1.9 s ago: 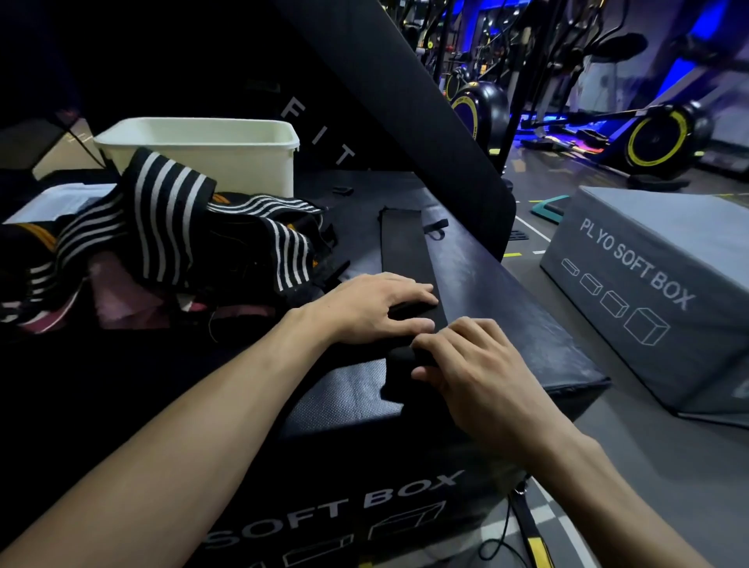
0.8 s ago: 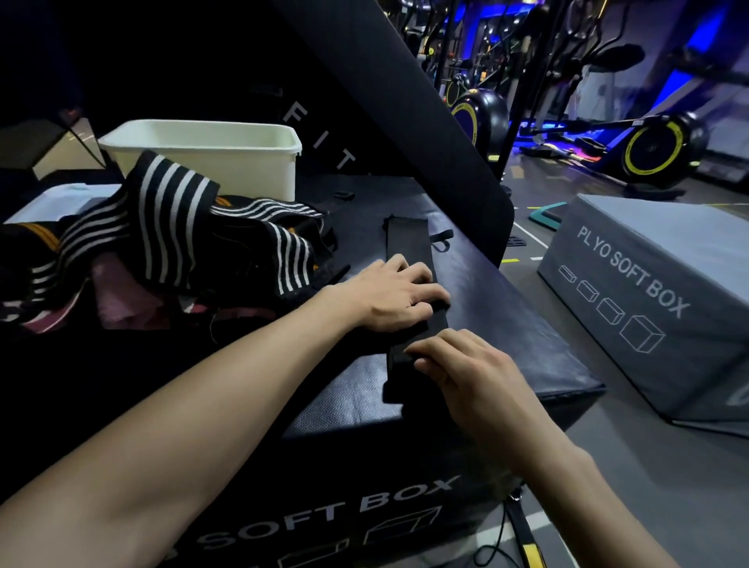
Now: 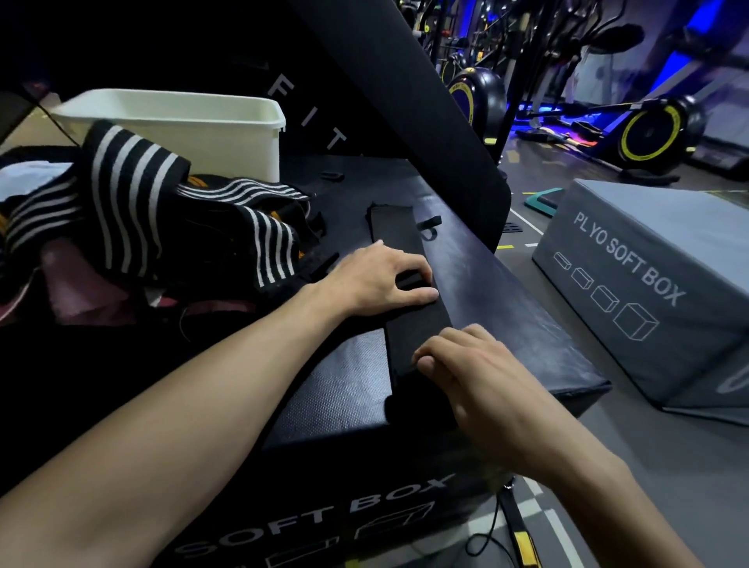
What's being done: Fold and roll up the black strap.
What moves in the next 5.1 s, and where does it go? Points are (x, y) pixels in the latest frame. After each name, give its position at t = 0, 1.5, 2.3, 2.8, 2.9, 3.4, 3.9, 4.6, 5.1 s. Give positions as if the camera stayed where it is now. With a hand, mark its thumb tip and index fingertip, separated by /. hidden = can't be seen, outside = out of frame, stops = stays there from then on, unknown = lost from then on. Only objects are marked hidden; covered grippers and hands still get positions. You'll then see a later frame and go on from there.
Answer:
left hand: (439, 291)/(427, 282) (440, 309)/(436, 270) (423, 304)/(437, 270) (423, 300)/(438, 267) (420, 299)/(436, 267) (433, 302)/(439, 271) (435, 302)/(440, 273) (432, 298)/(437, 265) (435, 298)/(439, 267)
right hand: (421, 359)/(416, 375) (422, 355)/(418, 341) (415, 316)/(411, 311) (411, 361)/(408, 306) (418, 356)/(414, 302) (409, 362)/(408, 331) (409, 336)/(405, 333) (401, 367)/(408, 315) (413, 342)/(407, 333)

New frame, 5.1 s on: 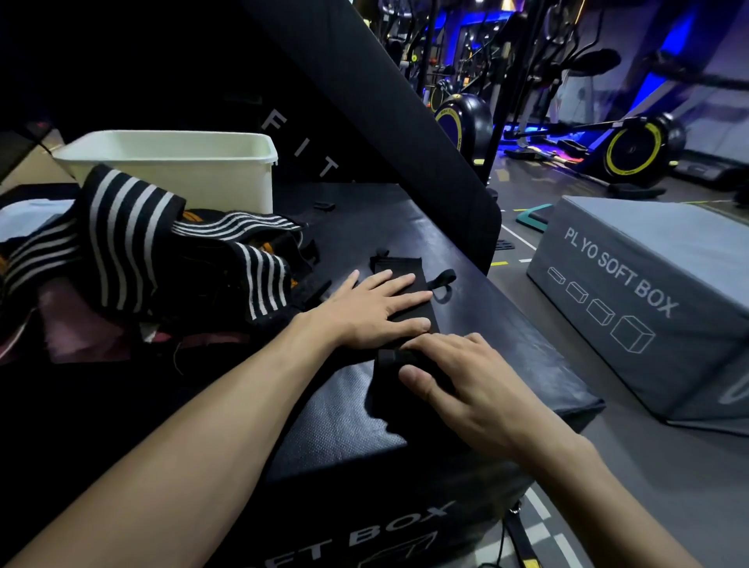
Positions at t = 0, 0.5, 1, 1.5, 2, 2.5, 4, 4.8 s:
black strap: (404, 355) (399, 355) (411, 342) (415, 352) (409, 338) (409, 330) stops
left hand: (426, 322)/(430, 290) (423, 318)/(430, 291) (419, 320)/(428, 291) (423, 324)/(432, 295) (411, 291)/(420, 295) (415, 316)/(420, 296) (402, 304)/(406, 296) (416, 297)/(379, 318)
right hand: (403, 369)/(400, 358) (402, 344)/(419, 374) (391, 337)/(406, 342) (401, 377)/(394, 333) (399, 348)/(404, 342) (398, 339)/(399, 337) (397, 354)/(412, 325) (386, 340)/(415, 320)

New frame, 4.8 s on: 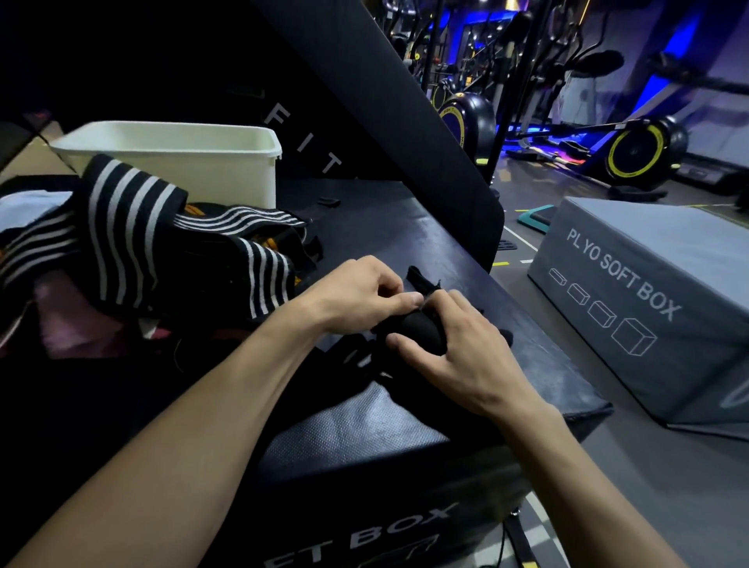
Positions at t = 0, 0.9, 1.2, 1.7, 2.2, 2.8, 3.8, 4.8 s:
black strap: (419, 326) (422, 314) (428, 312) (428, 310) (442, 311) (451, 319) (455, 283) (372, 346)
left hand: (422, 295)/(384, 317) (418, 289)/(398, 319) (417, 285)/(393, 316) (424, 287)/(393, 319) (430, 305)/(426, 283) (437, 350)/(461, 299) (469, 315)/(450, 264) (342, 349)/(355, 305)
right hand: (392, 339)/(421, 319) (426, 303)/(442, 321) (418, 324)/(433, 302) (439, 301)/(451, 316) (430, 327)/(449, 306) (434, 311)/(450, 309) (459, 302)/(460, 290) (374, 375)/(377, 328)

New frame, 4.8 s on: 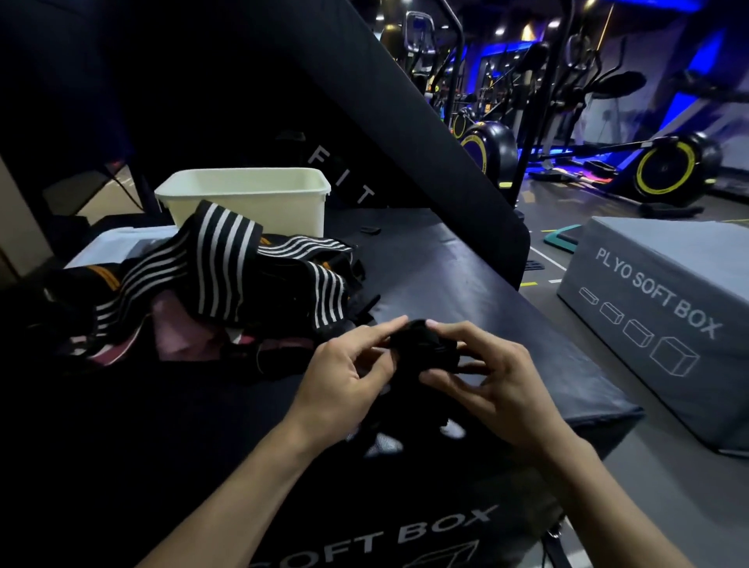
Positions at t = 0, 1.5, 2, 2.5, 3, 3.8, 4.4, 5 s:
black strap: (421, 349) (397, 328) (386, 324) (381, 326) (397, 331) (388, 330) (376, 329) (417, 317)
left hand: (396, 351)/(405, 315) (415, 369)/(389, 295) (391, 354)/(369, 278) (396, 357)/(367, 277) (406, 369)/(398, 299) (390, 373)/(384, 296) (397, 361)/(378, 280) (356, 316)/(358, 313)
right hand: (424, 372)/(425, 334) (388, 335)/(415, 323) (399, 313)/(407, 305) (400, 305)/(405, 314) (433, 318)/(446, 318) (411, 336)/(424, 339) (393, 338)/(390, 300) (429, 323)/(430, 294)

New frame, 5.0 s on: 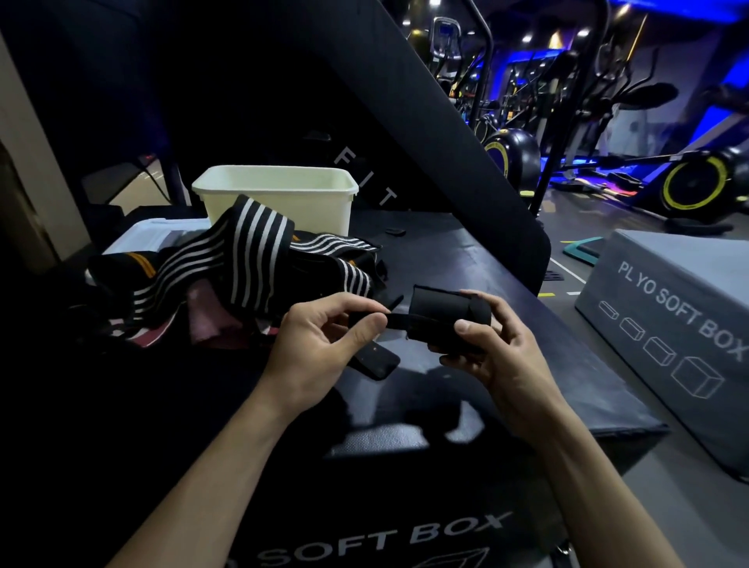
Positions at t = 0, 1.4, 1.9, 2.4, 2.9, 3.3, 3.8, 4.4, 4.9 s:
black strap: (445, 319) (430, 327) (427, 329) (428, 359) (419, 386) (431, 341) (422, 338) (389, 358) (388, 363)
left hand: (387, 314)/(389, 311) (374, 305)/(385, 320) (385, 317)/(394, 323) (397, 331)/(413, 318) (398, 337)/(407, 326) (393, 319)/(400, 331) (424, 365)/(415, 297) (406, 383)/(394, 312) (410, 404)/(390, 308)
right hand: (456, 325)/(457, 297) (452, 317)/(420, 315) (449, 314)/(434, 331) (440, 335)/(414, 371) (410, 338)/(409, 382) (445, 309)/(413, 357) (437, 313)/(410, 346) (408, 336)/(391, 325) (399, 388)/(405, 333)

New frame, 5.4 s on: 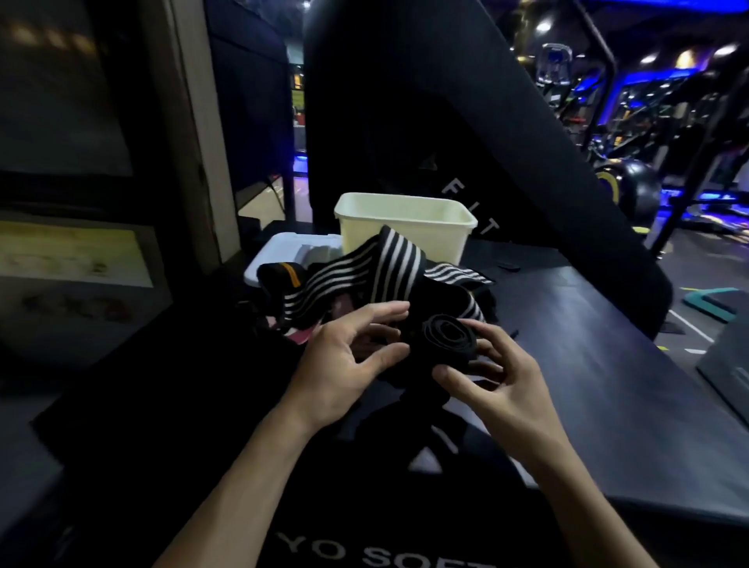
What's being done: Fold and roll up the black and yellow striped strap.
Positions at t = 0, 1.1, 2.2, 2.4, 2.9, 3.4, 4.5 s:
black strap: (445, 344) (268, 255) (260, 270) hidden hidden hidden hidden
black and yellow striped strap: (284, 279) (284, 279) (327, 292) (311, 222) (296, 150) (425, 185) (673, 334)
pile of black-and-white striped and pink straps: (386, 285) (426, 295) (423, 311) (430, 314) stops
left hand: (405, 348)/(407, 303) (356, 326)/(360, 308) (315, 281)/(322, 283) (288, 194)/(297, 205) (247, 80)/(256, 94) (389, 134)/(395, 150) (663, 280)/(653, 269)
right hand: (436, 375)/(452, 328) (259, 258)/(275, 233) (373, 318)/(367, 283) (371, 317)/(365, 292) (330, 306)/(337, 265) (523, 216)/(501, 226) (662, 299)/(630, 307)

